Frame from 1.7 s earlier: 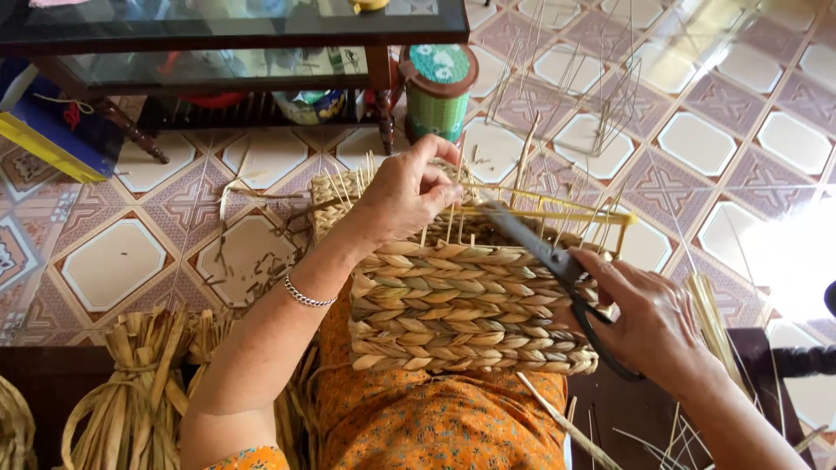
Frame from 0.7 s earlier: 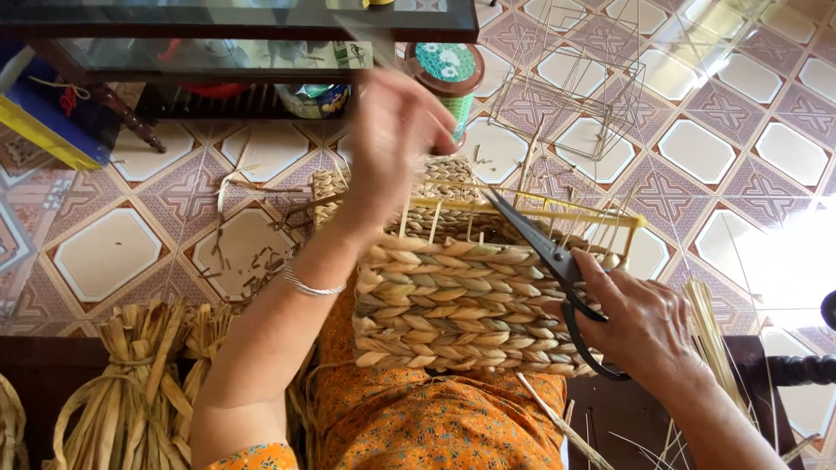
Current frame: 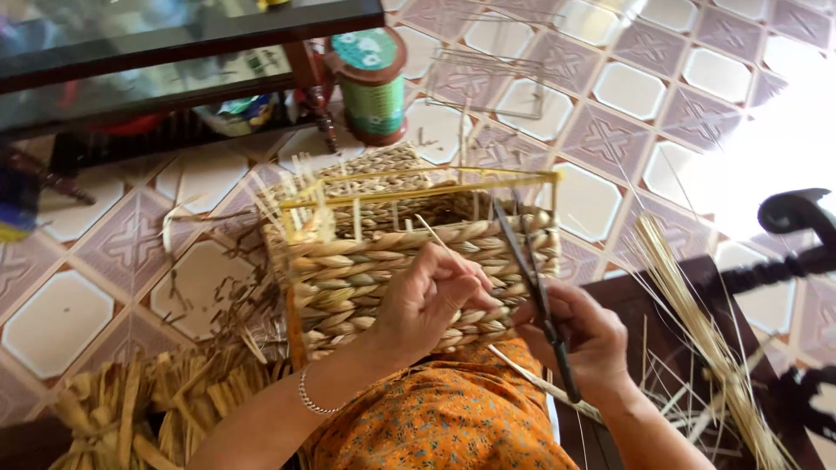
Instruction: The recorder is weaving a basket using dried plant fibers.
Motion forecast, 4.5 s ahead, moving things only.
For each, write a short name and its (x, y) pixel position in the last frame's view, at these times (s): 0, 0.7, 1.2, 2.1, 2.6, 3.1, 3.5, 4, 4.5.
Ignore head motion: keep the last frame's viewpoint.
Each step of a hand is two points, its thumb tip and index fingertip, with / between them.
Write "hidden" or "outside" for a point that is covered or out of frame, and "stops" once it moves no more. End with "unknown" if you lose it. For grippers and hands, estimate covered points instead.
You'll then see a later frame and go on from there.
woven basket with yellow wire frame: (421, 268) (425, 261) (422, 266) (415, 276) (412, 272) (415, 278) (423, 266) (432, 251) (432, 238)
black scissors: (537, 294) (648, 376) (640, 326) (534, 241) (536, 236) (606, 247) (600, 240) (607, 202) (600, 204)
left hand: (465, 280)/(461, 273) (462, 232)/(456, 215) (463, 230)/(455, 222) (461, 240)/(455, 227) (454, 236)/(448, 217) (304, 207)/(274, 178) (296, 194)/(308, 198) (276, 197)/(296, 192) (292, 183)/(305, 193)
right hand: (529, 328)/(545, 285) (639, 387)/(663, 374) (617, 334)/(648, 292) (529, 279)/(549, 229) (532, 261)/(551, 221) (566, 279)/(579, 239) (544, 268)/(577, 226) (557, 230)/(597, 191) (564, 232)/(593, 192)

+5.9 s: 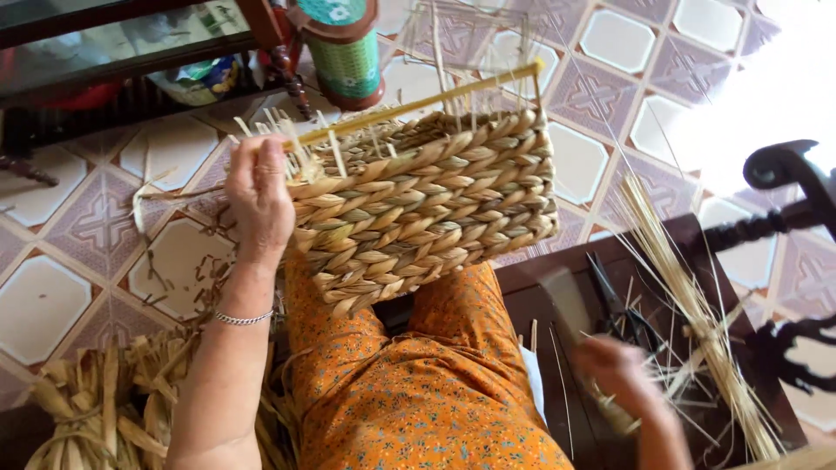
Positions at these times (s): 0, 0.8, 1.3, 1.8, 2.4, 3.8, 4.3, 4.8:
woven basket with yellow wire frame: (421, 198) (418, 206) (421, 206) (434, 216) stops
long dried fiber strand with wide end: (588, 366) (534, 169) (444, 192) (534, 132) (532, 138) (456, 153) (492, 148) (446, 168)
left hand: (267, 145)/(288, 150) (397, 213)/(377, 172) (388, 206)/(385, 187) (350, 175)/(361, 147) (358, 182)/(356, 191) (271, 241)/(256, 218) (319, 219)/(331, 188) (330, 203)/(329, 199)
right hand: (589, 359)/(587, 349) (658, 160)/(637, 154) (478, 192)/(475, 168) (487, 133)/(487, 125) (431, 141)/(443, 139) (423, 164)/(401, 159) (430, 137)/(437, 148) (402, 166)/(414, 187)

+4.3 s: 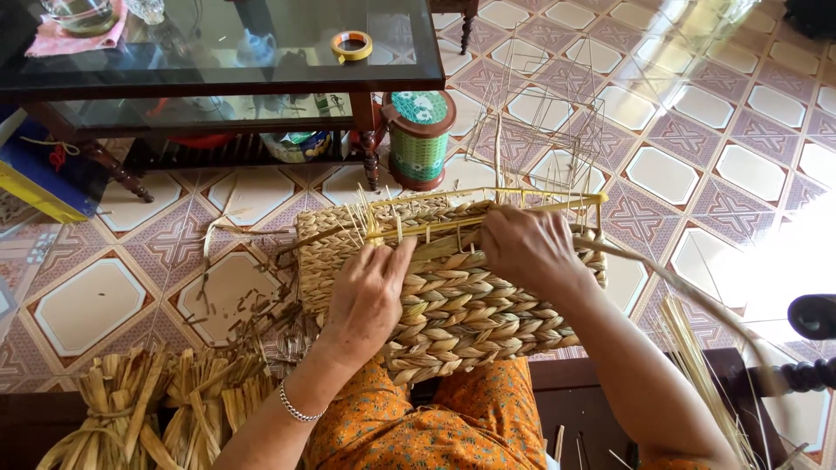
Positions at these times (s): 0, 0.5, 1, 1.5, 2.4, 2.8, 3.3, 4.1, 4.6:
woven basket with yellow wire frame: (483, 287) (483, 286) (473, 277) (473, 300) (476, 302) (474, 308) stops
long dried fiber strand with wide end: (549, 239) (506, 247) (499, 287) (445, 328) (385, 255) (406, 297) (383, 301) (374, 261) (364, 265)
left hand: (388, 266)/(405, 243) (401, 255)/(401, 251) (394, 242)/(382, 244) (402, 280)/(397, 258) (414, 254)/(418, 254) (390, 276)/(388, 259) (380, 339)/(362, 299) (389, 272)/(383, 273) (395, 299)/(397, 287)
right hand: (496, 219)/(499, 229) (468, 237)/(472, 257) (476, 271)/(483, 278) (445, 316)/(441, 319) (440, 264)/(434, 247) (427, 271)/(425, 268) (417, 260)/(434, 264) (412, 273)/(411, 264) (405, 263)/(404, 259)

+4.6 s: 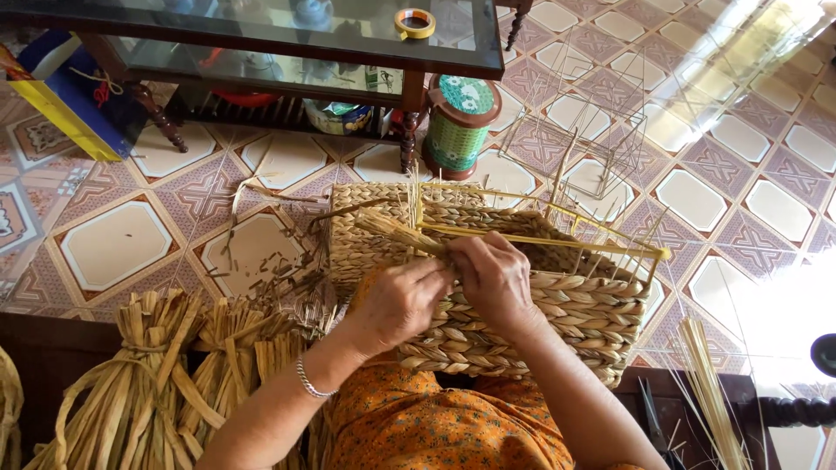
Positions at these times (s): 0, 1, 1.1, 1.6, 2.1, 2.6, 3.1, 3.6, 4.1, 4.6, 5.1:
woven basket with yellow wire frame: (522, 300) (526, 296) (522, 297) (523, 301) (523, 301) (523, 297) (523, 300) (522, 301) (515, 315) (488, 304) (499, 298)
long dried fiber strand with wide end: (418, 242) (412, 258) (404, 260) (406, 175) (401, 277) (484, 224) (411, 262) (395, 261) (395, 274) (388, 265) (398, 264)
left hand: (448, 279)/(451, 268) (407, 318)/(403, 286) (389, 289)/(390, 277) (427, 247)/(432, 245) (416, 245)/(425, 234) (391, 238)/(393, 248) (378, 241)/(384, 245) (343, 239)/(349, 247) (268, 243)/(298, 248) (281, 358)/(269, 375) (250, 342)/(250, 349)
right hand: (457, 246)/(456, 242) (446, 250)/(444, 240) (444, 258)/(437, 235) (442, 252)/(442, 233) (479, 252)/(479, 246) (503, 239)/(514, 234) (466, 296)/(478, 256) (473, 285)/(477, 259) (443, 267)/(438, 256) (429, 256)/(434, 240) (439, 251)/(437, 239)

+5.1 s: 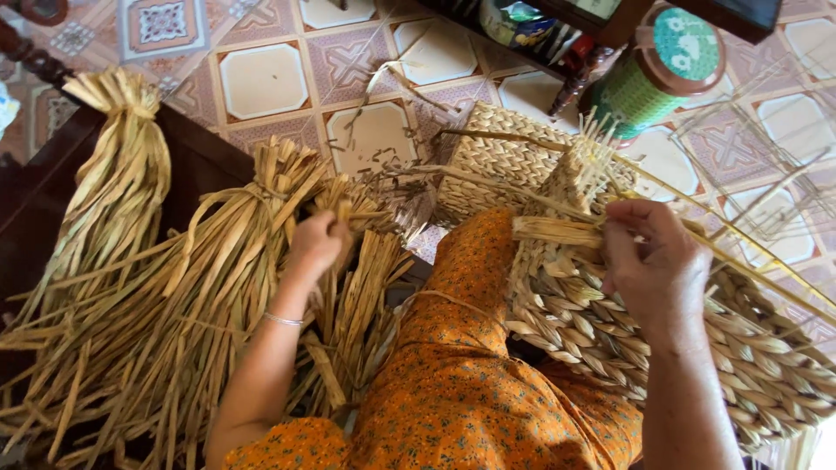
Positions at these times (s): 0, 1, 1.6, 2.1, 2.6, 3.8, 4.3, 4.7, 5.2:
woven basket with yellow wire frame: (660, 307) (684, 318) (686, 319) (687, 317) (699, 325) (560, 215) (598, 211) (578, 213) (617, 222)
long dried fiber strand with wide end: (551, 219) (561, 236) (566, 243) (560, 231) (560, 228) (622, 266) (639, 266) (690, 274) (718, 276)
long narrow dried fiber strand: (337, 242) (470, 196) (499, 203) (459, 225) (578, 195) (574, 315) (602, 318) (591, 318) (619, 325)
left hand: (347, 226)/(343, 231) (579, 211)/(566, 213) (578, 232)/(585, 230) (556, 255)/(576, 224) (553, 187)/(546, 178) (431, 167)/(417, 158) (571, 162)/(579, 151) (693, 269)/(693, 269) (710, 278)/(732, 270)
right hand: (609, 226)/(613, 213) (611, 233)/(622, 223) (620, 229)/(628, 218) (605, 238)/(622, 227) (613, 218)/(636, 228) (733, 282)/(742, 265) (728, 278)/(737, 265) (722, 282)/(727, 275) (720, 281)/(725, 272)

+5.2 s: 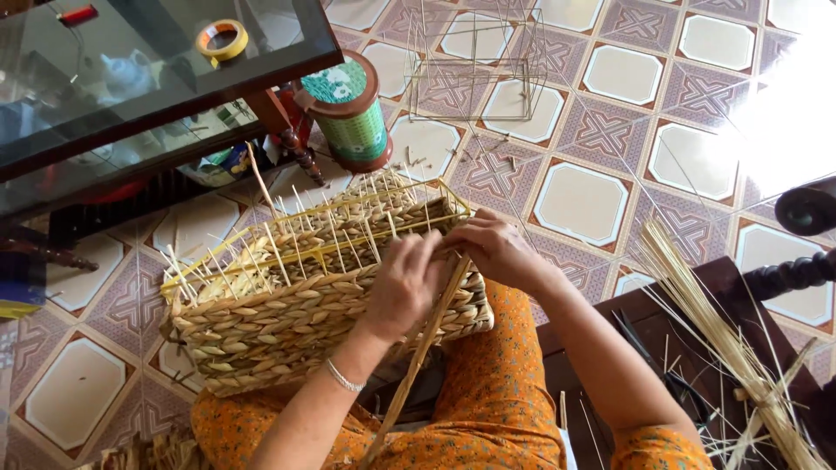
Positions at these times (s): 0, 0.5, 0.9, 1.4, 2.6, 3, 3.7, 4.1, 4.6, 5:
long dried fiber strand with wide end: (444, 248) (438, 247) (425, 266) (425, 242) (430, 330) (421, 339) (398, 256) (352, 259) (382, 210) (340, 256)
long narrow dried fiber strand: (418, 355) (417, 358) (419, 291) (307, 243) (315, 266) (304, 318) (276, 339) (282, 341) (300, 361) (288, 403)
left hand: (439, 257)/(442, 239) (434, 263)/(433, 248) (409, 307)/(412, 284) (423, 254)/(423, 241) (440, 266)/(441, 263) (378, 264)/(380, 265) (374, 256)/(379, 247) (406, 267)/(408, 256) (421, 238)/(417, 249) (431, 270)/(433, 276)
right hand: (452, 246)/(448, 238) (443, 232)/(452, 228) (449, 240)/(433, 227) (448, 240)/(444, 236) (438, 234)/(440, 228) (435, 230)/(445, 239) (433, 257)/(421, 240) (433, 253)/(430, 240) (439, 241)/(439, 237) (432, 244)/(432, 240)

